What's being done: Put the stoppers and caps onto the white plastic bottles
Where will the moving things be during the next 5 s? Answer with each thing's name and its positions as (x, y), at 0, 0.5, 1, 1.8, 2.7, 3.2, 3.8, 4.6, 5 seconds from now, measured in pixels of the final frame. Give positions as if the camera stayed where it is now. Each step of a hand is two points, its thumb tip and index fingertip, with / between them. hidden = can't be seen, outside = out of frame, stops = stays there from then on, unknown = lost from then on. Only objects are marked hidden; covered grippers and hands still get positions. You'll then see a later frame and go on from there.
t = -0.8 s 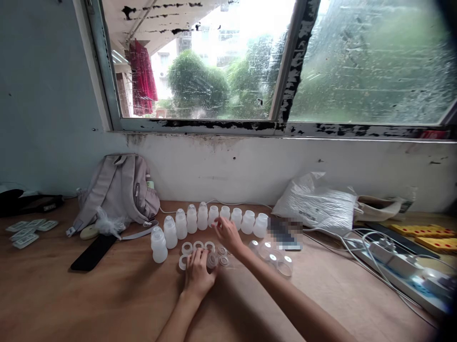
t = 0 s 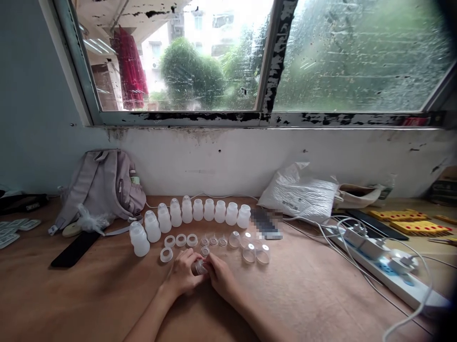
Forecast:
white plastic bottle: (187, 210) (187, 210) (187, 210) (187, 210) (187, 210) (187, 210) (188, 212) (202, 257) (212, 284)
white screw ring: (199, 267) (197, 265) (198, 263) (185, 256) (181, 254) stops
clear silicone teat: (201, 266) (199, 264) (201, 262) (215, 253) stops
clear plastic cap: hidden hidden hidden hidden hidden hidden hidden (204, 246) (220, 257)
left hand: (206, 274)/(205, 262) (205, 271)/(204, 259) (204, 270)/(205, 256) (187, 258)/(186, 245) (181, 255)/(185, 241) (185, 234)/(186, 223) (191, 209)/(191, 204) (210, 265)/(198, 240) (218, 298)/(219, 276)
right hand: (208, 264)/(206, 270) (209, 265)/(200, 260) (209, 264)/(200, 255) (219, 254)/(218, 246) (220, 254)/(216, 247) (223, 252)/(218, 246) (224, 252)/(219, 247) (216, 261)/(212, 248) (216, 255)/(215, 247)

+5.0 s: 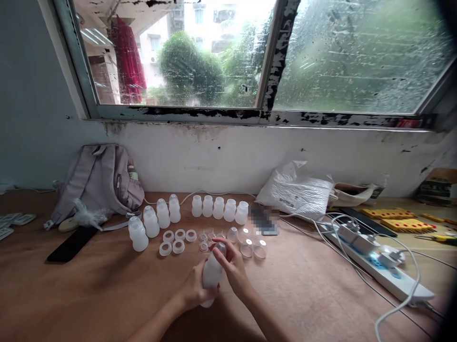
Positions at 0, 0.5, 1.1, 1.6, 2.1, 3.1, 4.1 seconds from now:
white plastic bottle: (211, 276) (209, 286) (216, 277) (205, 300) (200, 270) (193, 281) (189, 213)
white screw ring: hidden hidden hidden (224, 278) (205, 246) (203, 251) (212, 263)
clear silicone teat: hidden hidden hidden (231, 270) (207, 236) (206, 241) (214, 256)
clear plastic cap: (219, 250) (223, 255) (225, 249) (242, 237) (237, 244) stops
left hand: (216, 290)/(217, 268) (209, 291)/(223, 281) (223, 292)/(224, 272) (202, 299)/(229, 297) (203, 267)/(214, 254) (195, 271)/(212, 274) (194, 216)/(193, 200)
right hand: (215, 248)/(214, 240) (220, 241)/(220, 241) (223, 238)/(223, 237) (245, 229)/(243, 227) (229, 241)/(233, 238) (215, 254)/(210, 243) (213, 252)/(212, 256)

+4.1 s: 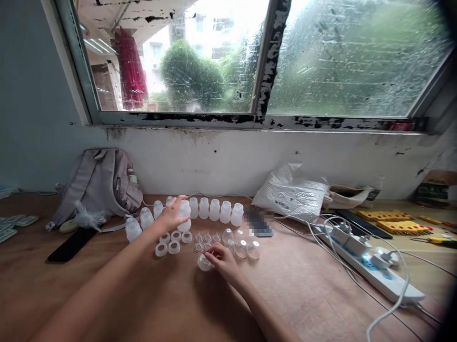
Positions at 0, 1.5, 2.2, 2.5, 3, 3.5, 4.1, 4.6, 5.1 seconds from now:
white screw ring: (205, 263) (205, 264) (195, 255) (187, 248) stops
clear silicone teat: (207, 256) (206, 261) (214, 247) (218, 246) hidden hidden hidden hidden hidden
left hand: (188, 217)/(188, 202) (192, 254)/(200, 245) (196, 262)/(198, 249) (186, 253)/(187, 242) (186, 252)/(184, 237) (187, 252)/(187, 238) (186, 252)/(188, 238) (186, 252)/(187, 238) (182, 230)/(184, 218)
right hand: (206, 252)/(206, 256) (202, 270)/(207, 264) (210, 250)/(211, 246) (222, 241)/(219, 237) (223, 248)/(216, 243) (225, 249)/(217, 243) (225, 247)/(219, 242) (226, 247)/(219, 241) (219, 245)/(218, 241)

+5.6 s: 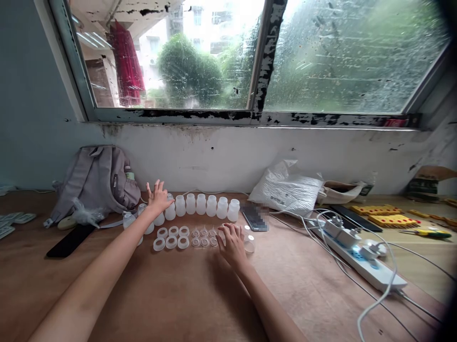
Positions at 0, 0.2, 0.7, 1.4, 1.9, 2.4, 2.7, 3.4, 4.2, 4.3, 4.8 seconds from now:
white plastic bottle: (170, 208) (170, 200) (191, 257) (198, 269) (193, 266) (191, 285) (191, 266) (195, 254) (189, 264) (190, 266) (186, 269)
white screw ring: hidden hidden hidden hidden hidden (208, 268) (199, 245) stops
clear silicone teat: hidden hidden hidden hidden hidden (215, 261) (203, 235) stops
clear plastic cap: hidden hidden (187, 242) (207, 243) (209, 241) (231, 225) (247, 247) (253, 257) stops
left hand: (173, 198)/(167, 196) (172, 197)/(168, 190) (193, 249)/(187, 232) (202, 273)/(212, 270) (193, 267)/(204, 271) (189, 293)/(202, 297) (193, 266)/(203, 268) (201, 262)/(197, 252) (191, 251)/(205, 255) stops
right hand: (219, 235)/(218, 229) (220, 233)/(219, 224) (215, 239)/(212, 230) (212, 234)/(207, 240) (215, 233)/(203, 234) (236, 222)/(231, 218) (244, 246)/(245, 240) (196, 244)/(198, 234) (207, 229)/(207, 234) stops

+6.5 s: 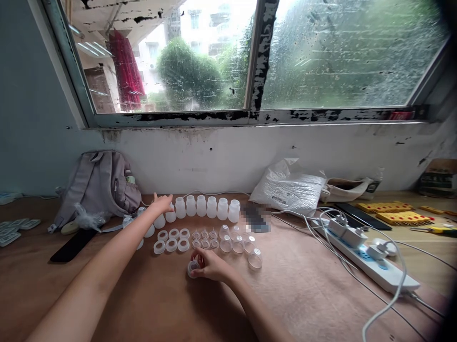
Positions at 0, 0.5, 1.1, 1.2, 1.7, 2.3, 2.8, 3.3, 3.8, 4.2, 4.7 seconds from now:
white plastic bottle: (160, 221) (160, 221) (160, 221) (160, 221) (160, 221) (160, 221) (160, 221) (156, 217) (179, 215) (189, 237) (197, 269)
white screw ring: (193, 270) (193, 270) (189, 260) (188, 260) (184, 266) (159, 262) (155, 261) stops
clear silicone teat: (195, 263) (195, 263) (190, 258) (189, 257) (185, 263) (195, 254) stops
clear plastic cap: hidden hidden hidden hidden hidden hidden hidden hidden (161, 208) (169, 232) (197, 238)
left hand: (174, 208)/(172, 201) (174, 209)/(175, 198) (184, 270)/(190, 251) (186, 272)/(190, 251) (187, 271)/(187, 260) (161, 266)/(160, 252) (154, 252)/(154, 239) (160, 203)/(156, 203) (175, 206)/(173, 199) (191, 233)/(195, 227) (204, 267)/(208, 254)
right hand: (193, 277)/(193, 263) (194, 273)/(194, 263) (191, 257)/(193, 258) (188, 258)/(191, 260) (187, 252)/(194, 255) (196, 256)/(196, 251) (196, 253)/(196, 248) (200, 247)/(199, 244) (209, 233)/(205, 231) (207, 233)/(203, 241) (204, 234)/(200, 232)

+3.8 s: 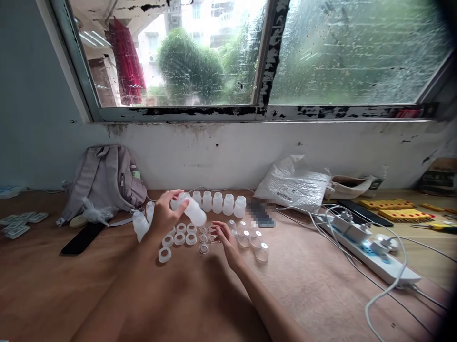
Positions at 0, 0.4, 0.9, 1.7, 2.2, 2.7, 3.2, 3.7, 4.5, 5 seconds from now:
white plastic bottle: (191, 210) (200, 231) (209, 262) (222, 288) (205, 254) (206, 254) (209, 264) (203, 273) (202, 273) (206, 269)
white screw ring with teat: hidden hidden hidden (233, 264) (206, 235) (205, 234) (210, 239) (211, 246) (210, 246) (214, 245)
clear plastic cap: (175, 202) (180, 226) (209, 233) (237, 221) (240, 220) (247, 247) stops
left hand: (186, 201)/(184, 194) (201, 228)/(204, 222) (215, 260)/(218, 247) (226, 280)/(241, 278) (206, 243)/(214, 241) (207, 243)/(214, 241) (217, 262)/(219, 259) (206, 262)/(216, 267) (202, 263)/(214, 268) (208, 257)/(222, 259)
right hand: (219, 227)/(214, 225) (217, 228)/(212, 235) (215, 229)/(210, 227) (245, 214)/(243, 211) (237, 219)/(241, 217) (242, 247)/(245, 240) (202, 237)/(204, 239) (209, 245)/(203, 240) (219, 249)/(203, 231) (219, 229)/(216, 232)

